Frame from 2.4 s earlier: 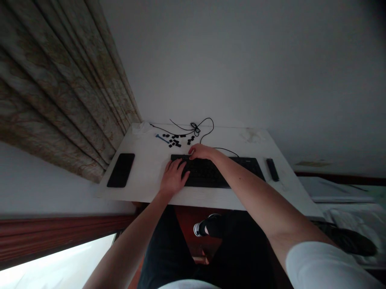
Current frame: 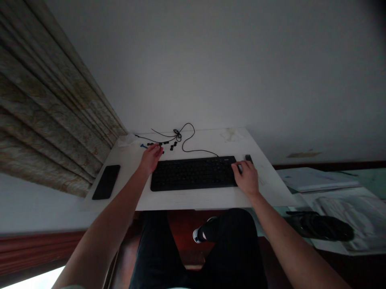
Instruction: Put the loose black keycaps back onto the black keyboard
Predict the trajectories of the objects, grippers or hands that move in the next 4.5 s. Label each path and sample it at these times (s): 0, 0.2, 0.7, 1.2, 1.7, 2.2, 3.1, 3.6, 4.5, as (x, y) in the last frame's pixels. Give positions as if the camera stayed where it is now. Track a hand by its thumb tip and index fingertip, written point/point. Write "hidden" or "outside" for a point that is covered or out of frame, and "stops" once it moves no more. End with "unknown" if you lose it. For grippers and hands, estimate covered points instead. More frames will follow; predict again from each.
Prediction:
black keycap: (161, 149) (166, 151) (174, 163) (184, 171) (183, 180) (176, 182) (161, 161) (158, 163) (161, 162)
left hand: (159, 148)/(159, 145) (165, 154)/(165, 150) (171, 166)/(171, 161) (181, 175)/(180, 170) (183, 183)/(182, 180) (175, 186)/(175, 185) (159, 173)/(157, 167) stops
right hand: (233, 165)/(234, 166) (233, 165)/(234, 166) (234, 165)/(235, 167) (194, 176)/(194, 171) (182, 183)/(182, 182) (175, 184)/(175, 183) (161, 161)/(161, 162) (160, 164)/(158, 165) (162, 165)/(163, 165)

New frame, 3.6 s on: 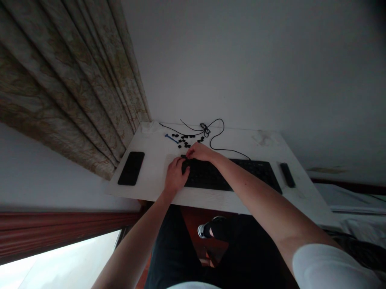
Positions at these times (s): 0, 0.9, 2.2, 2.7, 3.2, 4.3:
right hand: (188, 159)/(186, 159) (190, 159)/(189, 160) (189, 160)/(189, 158) (188, 159)/(188, 159) (187, 161)/(188, 160) (280, 175)/(276, 175)

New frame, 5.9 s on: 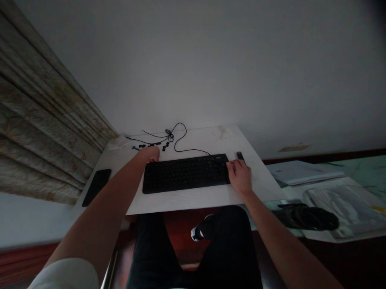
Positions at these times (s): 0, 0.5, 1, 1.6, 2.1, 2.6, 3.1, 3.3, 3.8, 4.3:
black keycap: hidden hidden hidden (141, 159) (168, 164) (178, 174) (182, 184) (184, 183) (190, 164) (184, 161)
left hand: (160, 163)/(159, 161) (155, 157)/(155, 161) (146, 156)/(147, 160) (141, 160)/(143, 159) (163, 167)/(163, 165) (173, 176)/(173, 174) (180, 188)/(180, 187) (179, 181)/(181, 179) (171, 181)/(170, 175) (171, 180)/(171, 175)
right hand: (228, 164)/(228, 165) (228, 163)/(228, 166) (228, 163)/(228, 165) (229, 164)/(228, 166) (231, 164)/(230, 165) (189, 176)/(188, 171) (185, 190)/(179, 187) (186, 188)/(182, 185) (189, 165)/(187, 164) (181, 162)/(180, 163)

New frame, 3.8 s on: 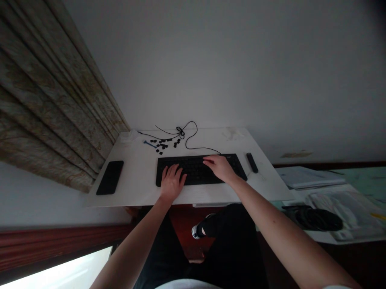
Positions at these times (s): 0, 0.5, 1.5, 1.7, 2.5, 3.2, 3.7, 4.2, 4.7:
black keycap: (203, 161) (194, 158) (193, 158) (194, 158) (193, 159) hidden hidden hidden hidden
left hand: (184, 176)/(183, 170) (184, 175)/(184, 170) (184, 175)/(183, 170) (184, 175)/(184, 170) (185, 175)/(184, 169) (184, 175)/(183, 170) (184, 176)/(184, 170) (155, 156)/(164, 151) (160, 154)/(163, 155)
right hand: (204, 161)/(201, 161) (193, 159)/(192, 159) (193, 159)/(191, 161) (192, 159)/(191, 161) (193, 161)/(191, 158) (191, 152)/(193, 155) (236, 164)/(234, 165) (233, 164)/(232, 164) (233, 164)/(232, 164)

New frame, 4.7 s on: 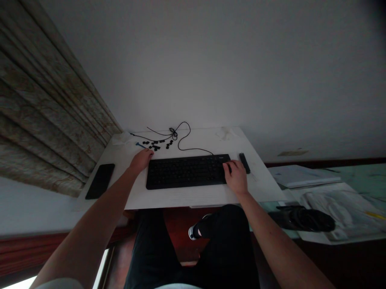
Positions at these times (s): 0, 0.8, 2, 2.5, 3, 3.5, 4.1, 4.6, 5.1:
black keycap: (152, 153) (168, 165) (197, 175) (172, 172) (173, 170) (175, 172) hidden hidden hidden
left hand: (151, 156)/(154, 156) (165, 165)/(167, 165) (156, 179)/(158, 175) (154, 177)/(156, 172) (155, 177)/(157, 172) (156, 178)/(158, 173) (155, 178)/(156, 172) (153, 171)/(153, 166) (146, 157)/(147, 150)
right hand: (224, 165)/(224, 165) (227, 165)/(225, 165) (196, 174)/(197, 176) (172, 173)/(171, 175) (174, 173)/(174, 171) (173, 175)/(177, 169) (178, 162)/(183, 166) (227, 164)/(228, 164) (225, 163)/(226, 164)

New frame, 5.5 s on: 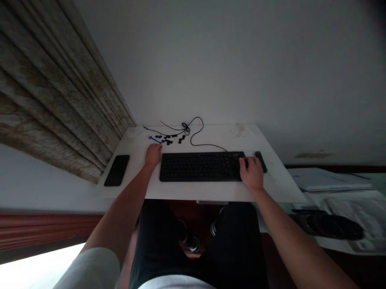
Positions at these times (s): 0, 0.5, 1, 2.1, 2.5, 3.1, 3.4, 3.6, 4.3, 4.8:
black keycap: (162, 146) (173, 150) (207, 161) (211, 173) (214, 175) (240, 159) (232, 154) stops
left hand: (161, 148)/(164, 148) (169, 150)/(172, 149) (205, 160)/(205, 160) (211, 175)/(212, 173) (213, 180)/(212, 173) (184, 172)/(188, 170) (174, 171)/(174, 166) stops
right hand: (241, 159)/(241, 161) (243, 160)/(243, 160) (240, 164)/(239, 164) (211, 178)/(208, 174) (215, 181)/(212, 178) (239, 160)/(238, 160) (232, 157)/(233, 158) stops

